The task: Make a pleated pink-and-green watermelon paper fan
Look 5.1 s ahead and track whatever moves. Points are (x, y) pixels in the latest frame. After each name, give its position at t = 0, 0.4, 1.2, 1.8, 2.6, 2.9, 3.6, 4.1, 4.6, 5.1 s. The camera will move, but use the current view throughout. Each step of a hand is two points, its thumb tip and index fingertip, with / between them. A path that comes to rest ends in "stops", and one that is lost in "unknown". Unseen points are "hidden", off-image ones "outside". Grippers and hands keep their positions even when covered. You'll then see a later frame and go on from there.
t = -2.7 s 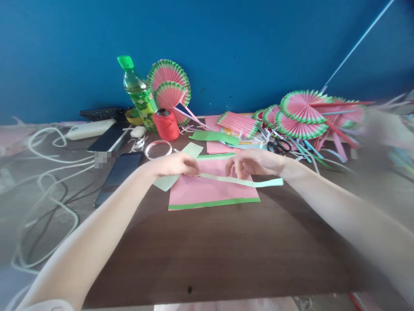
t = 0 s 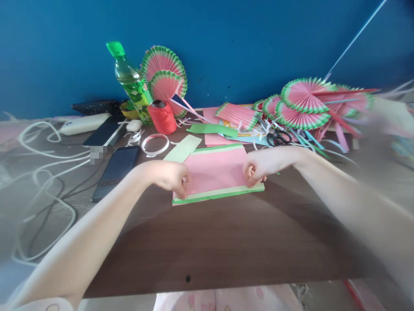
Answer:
narrow pale green paper strip: (219, 192) (218, 191) (219, 191) (218, 191) (219, 191) (232, 189) (238, 188) (212, 192) stops
left hand: (186, 199)/(178, 195) (183, 197)/(178, 196) (183, 198)/(177, 191) (181, 196)/(177, 191) (199, 189)/(216, 183) (219, 204)/(239, 183) (220, 207)/(240, 186) (221, 208)/(239, 187) (221, 209)/(238, 186) (222, 209)/(234, 182)
right hand: (250, 188)/(259, 186) (250, 188)/(258, 185) (249, 188)/(258, 185) (251, 189)/(257, 185) (251, 189)/(256, 187) (251, 189)/(258, 185) (249, 187)/(255, 186) (247, 184)/(261, 176) (258, 182)/(265, 171) (244, 184)/(258, 175)

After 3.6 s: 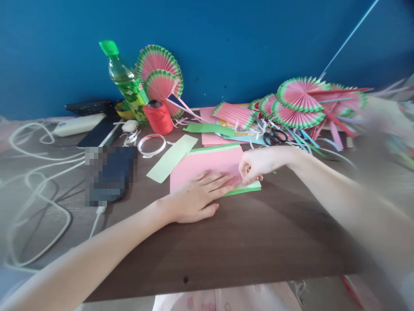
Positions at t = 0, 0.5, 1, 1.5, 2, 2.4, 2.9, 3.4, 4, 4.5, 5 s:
pink paper sheet with green borders: (212, 172) (212, 172) (212, 172) (212, 172) (212, 172) (212, 172) (212, 172) (212, 172) (212, 172) (211, 177) (203, 151)
narrow pale green paper strip: (235, 187) (209, 193) (209, 193) (209, 193) (209, 193) (209, 193) (209, 193) (209, 193) (209, 193) (213, 193) (222, 163)
wide pale green paper piece: (173, 158) (173, 158) (173, 158) (173, 158) (173, 158) (157, 153) (150, 149) (141, 152) (130, 154) stops
left hand: (218, 207)/(237, 186) (218, 208)/(236, 186) (219, 209)/(235, 186) (220, 209)/(231, 181) (202, 167)/(215, 167) (192, 167)/(192, 150) (187, 164)/(188, 149) (189, 164)/(188, 149) (185, 162)/(187, 149) (182, 167)/(182, 150) (170, 153)/(170, 156)
right hand: (246, 186)/(252, 185) (244, 184)/(258, 176) (255, 181)/(262, 171) (241, 184)/(255, 175) (214, 168)/(205, 156) (213, 167)/(205, 155) (213, 167)/(205, 155) (214, 166)/(205, 155) (213, 166)/(207, 155) (237, 149)/(234, 147) (254, 131)/(242, 137)

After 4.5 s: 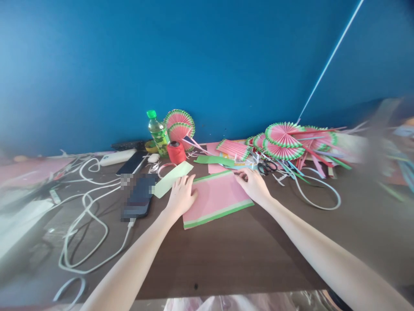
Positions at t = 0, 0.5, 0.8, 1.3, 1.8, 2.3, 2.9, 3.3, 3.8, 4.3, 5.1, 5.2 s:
pink paper sheet with green borders: (217, 197) (211, 179) (217, 173) (213, 196) (218, 192) (219, 189) stops
narrow pale green paper strip: (219, 212) (224, 187) (235, 178) hidden hidden hidden hidden hidden hidden hidden hidden hidden
left hand: (194, 190)/(195, 176) (187, 179)/(186, 181) (195, 180)/(195, 179) (187, 181)/(191, 172) (214, 208)/(220, 192) (211, 202)/(221, 191) (212, 203)/(201, 208) (207, 209)/(202, 214) (208, 209)/(203, 214) (208, 210)/(202, 214) stops
right hand: (238, 176)/(236, 174) (247, 164)/(240, 167) (236, 171)/(238, 171) (233, 186)/(228, 186) (233, 187)/(225, 186) (237, 208)/(231, 205) (234, 201)/(241, 205) (233, 203)/(243, 204) (240, 202)/(246, 205) (239, 205)/(248, 205) stops

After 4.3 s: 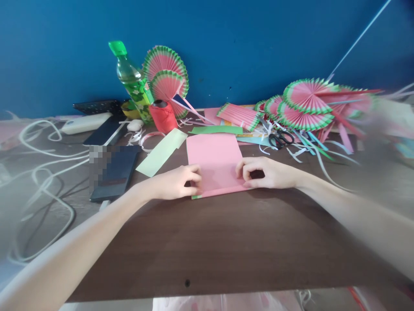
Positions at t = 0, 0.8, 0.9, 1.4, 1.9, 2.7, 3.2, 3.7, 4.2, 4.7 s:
left hand: (203, 192)/(195, 196) (201, 195)/(194, 196) (202, 195)/(194, 196) (199, 195)/(194, 197) (199, 194)/(212, 192) (197, 194)/(215, 203) (197, 198)/(203, 202) (196, 197)/(196, 201) (196, 197)/(198, 201) (188, 197)/(201, 201)
right hand: (243, 186)/(254, 186) (244, 188)/(255, 187) (244, 188)/(255, 187) (244, 189)/(252, 187) (243, 188)/(234, 185) (250, 187)/(230, 199) (249, 189)/(246, 196) (248, 188)/(249, 193) stops

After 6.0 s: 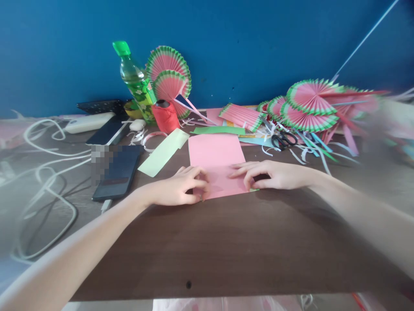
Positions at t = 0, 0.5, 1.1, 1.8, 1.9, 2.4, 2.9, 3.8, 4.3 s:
pink paper sheet with green borders: (218, 164) (218, 164) (218, 164) (235, 140) (230, 153) (227, 201) stops
narrow pale green paper strip: hidden hidden hidden (288, 140) (275, 154) (254, 200) (254, 201) stops
left hand: (202, 198)/(202, 202) (200, 198)/(202, 199) (205, 194)/(201, 195) (195, 95)/(191, 106) (196, 91)/(191, 101) (200, 157)/(198, 159) (202, 159)/(202, 160) (197, 160)/(199, 161) (196, 159)/(203, 163)
right hand: (252, 188)/(253, 195) (253, 190)/(253, 187) (249, 193)/(249, 190) (287, 88)/(282, 103) (273, 85)/(269, 98) (238, 155)/(237, 158) (236, 157)/(238, 158) (244, 156)/(238, 161) (247, 158)/(240, 162)

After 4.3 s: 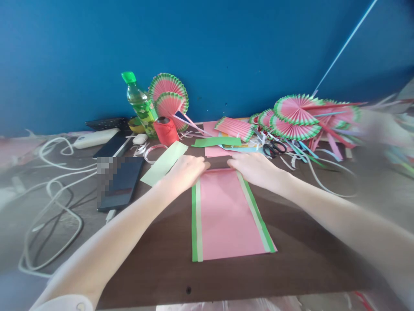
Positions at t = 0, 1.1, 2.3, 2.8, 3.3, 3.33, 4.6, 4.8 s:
pink paper sheet with green borders: (225, 211) (232, 218) (228, 220) (226, 132) (218, 164) (218, 163) (217, 169) (217, 169)
narrow pale green paper strip: (252, 208) (266, 230) (256, 216) hidden hidden hidden hidden hidden
left hand: (194, 169)/(201, 172) (201, 191)/(214, 173) (204, 180)/(203, 178) (195, 134)/(198, 140) (205, 183)/(200, 182) (204, 184)/(200, 183) (202, 196)/(198, 194) (202, 196)/(198, 194)
right hand: (241, 167)/(236, 170) (240, 180)/(223, 171) (236, 176)/(235, 175) (255, 129)/(250, 137) (239, 179)/(238, 179) (238, 180)/(238, 180) (238, 193)/(239, 186) (239, 192)/(240, 186)

